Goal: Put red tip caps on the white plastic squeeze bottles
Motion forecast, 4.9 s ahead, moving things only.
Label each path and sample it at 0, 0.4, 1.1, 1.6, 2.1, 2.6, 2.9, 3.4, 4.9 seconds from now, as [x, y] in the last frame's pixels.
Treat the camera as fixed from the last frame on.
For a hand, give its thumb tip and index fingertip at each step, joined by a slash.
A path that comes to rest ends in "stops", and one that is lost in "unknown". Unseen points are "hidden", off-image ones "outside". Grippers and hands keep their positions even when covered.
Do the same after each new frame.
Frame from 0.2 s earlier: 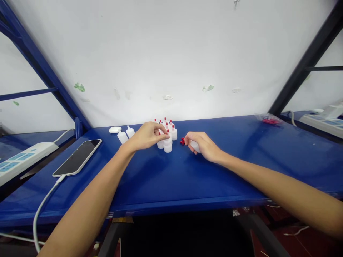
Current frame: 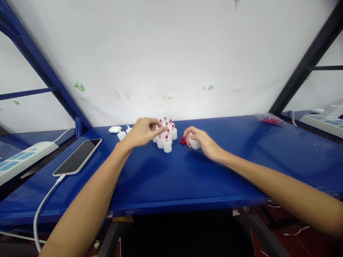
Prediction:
white squeeze bottle: [122, 136] [122, 136] [134, 146] [134, 143] stops
white squeeze bottle: [129, 130] [129, 130] [142, 141] stops
white squeeze bottle: [194, 143] [196, 137] [193, 137] [192, 139] [193, 136] [196, 138] [193, 142] [196, 150] [198, 137]
left hand: [164, 129]/[160, 132] [132, 120]/[129, 121] [149, 143]/[147, 139] [145, 113]/[142, 127] [187, 149]/[191, 144] [184, 137]/[189, 133] [187, 141]/[194, 137] [191, 145]/[193, 142] [181, 143]/[180, 142]
right hand: [189, 137]/[185, 138] [190, 133]/[187, 135] [192, 140]/[188, 139] [190, 141]/[188, 143] [185, 139]/[186, 142] [184, 144]/[188, 142] [189, 142]/[189, 147] [186, 141]/[189, 149] [198, 135]/[193, 133]

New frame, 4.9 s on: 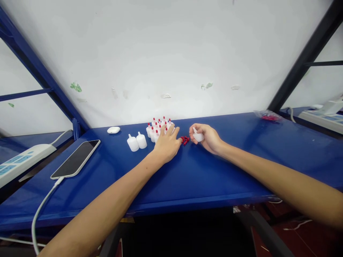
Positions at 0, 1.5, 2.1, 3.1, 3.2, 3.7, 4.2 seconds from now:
white squeeze bottle: [198, 136] [192, 143] [172, 138] [172, 141] stops
white squeeze bottle: hidden hidden [204, 137] hidden hidden hidden [200, 125]
left hand: [181, 142]/[180, 141] [193, 136]/[191, 135] [191, 135]/[188, 132] [171, 135]/[170, 135] [171, 134]/[170, 135] [160, 124]/[160, 124] [145, 149]/[141, 141]
right hand: [198, 134]/[193, 132] [188, 129]/[186, 142] [196, 128]/[198, 125] [206, 143]/[211, 141] [208, 147]/[212, 144] [196, 144]/[196, 144] [197, 129]/[193, 122]

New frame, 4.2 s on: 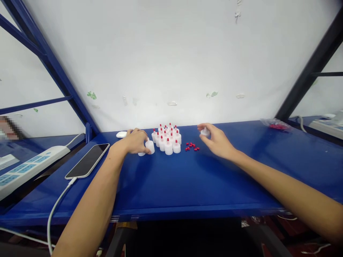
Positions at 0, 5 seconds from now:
white squeeze bottle: [205, 132] [204, 144]
left hand: [151, 153]/[148, 146] [191, 153]/[193, 150]
right hand: [202, 135]/[198, 128] [200, 129]/[195, 139]

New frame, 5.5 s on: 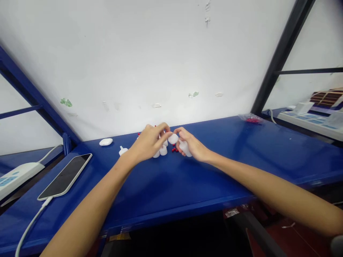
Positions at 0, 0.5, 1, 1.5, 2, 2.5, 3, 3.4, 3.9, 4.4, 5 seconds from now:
white squeeze bottle: [184, 148] [186, 138] [187, 138] [187, 144] [185, 146] [189, 151] [184, 154] [181, 151] [177, 148] [174, 144] [163, 158]
white squeeze bottle: [173, 138] [163, 149] [164, 149] [164, 150] hidden hidden hidden hidden hidden hidden hidden
red tip cap: [176, 138] [169, 137] [163, 136] hidden hidden hidden hidden hidden hidden hidden hidden
left hand: [172, 135]/[170, 138] [164, 140]/[162, 137] [163, 139]/[161, 142] [163, 137]/[169, 135] [174, 150]/[176, 147] [176, 145]/[177, 143] [179, 151]/[179, 151] [180, 153]/[182, 154] [183, 154]/[185, 149] [170, 144]/[170, 143] [165, 150]/[160, 153]
right hand: [179, 135]/[176, 138] [186, 144]/[181, 137] [185, 145]/[181, 140] [182, 147]/[184, 149] [177, 151]/[179, 151] [179, 146]/[180, 149] [177, 145]/[186, 158] [178, 152]/[186, 158] [182, 150]/[184, 157] [178, 143]/[178, 147] [177, 150]/[175, 149]

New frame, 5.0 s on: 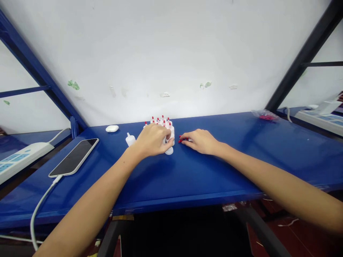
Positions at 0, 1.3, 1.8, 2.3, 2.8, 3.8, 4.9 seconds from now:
white squeeze bottle: hidden [192, 140] [193, 142] [195, 144] [188, 139] [196, 129] [194, 130]
left hand: [171, 140]/[166, 143] [185, 141]/[189, 138] [187, 142]/[190, 142] [187, 142]/[190, 138] [183, 136]/[183, 136] [184, 145]/[185, 140] [181, 134]/[188, 131]
right hand: [183, 142]/[180, 141] [181, 144]/[181, 136] [184, 141]/[179, 137] [190, 139]/[186, 132] [191, 138]/[180, 129] [192, 134]/[189, 123] [184, 131]/[188, 135]

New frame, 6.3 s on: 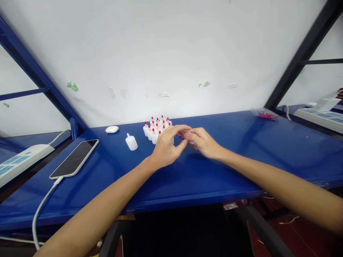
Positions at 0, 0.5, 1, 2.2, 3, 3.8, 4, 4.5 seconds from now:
white squeeze bottle: [131, 142] [131, 142] [131, 142] [131, 142] [131, 142] [180, 161] [180, 158] [181, 168]
white squeeze bottle: [190, 139] [190, 143] hidden hidden [165, 145] stops
left hand: [187, 139]/[191, 130] [186, 138]/[189, 128] [184, 138]/[190, 132] [183, 135]/[187, 132] [152, 122]/[151, 121] [187, 170]/[185, 156] [187, 166]/[184, 159] [153, 151]/[151, 162]
right hand: [183, 134]/[189, 144] [184, 134]/[183, 143] [183, 136]/[181, 143] [182, 133]/[182, 141] [192, 130]/[188, 131] [180, 150]/[171, 156] [177, 151]/[175, 160] [176, 177]/[173, 176]

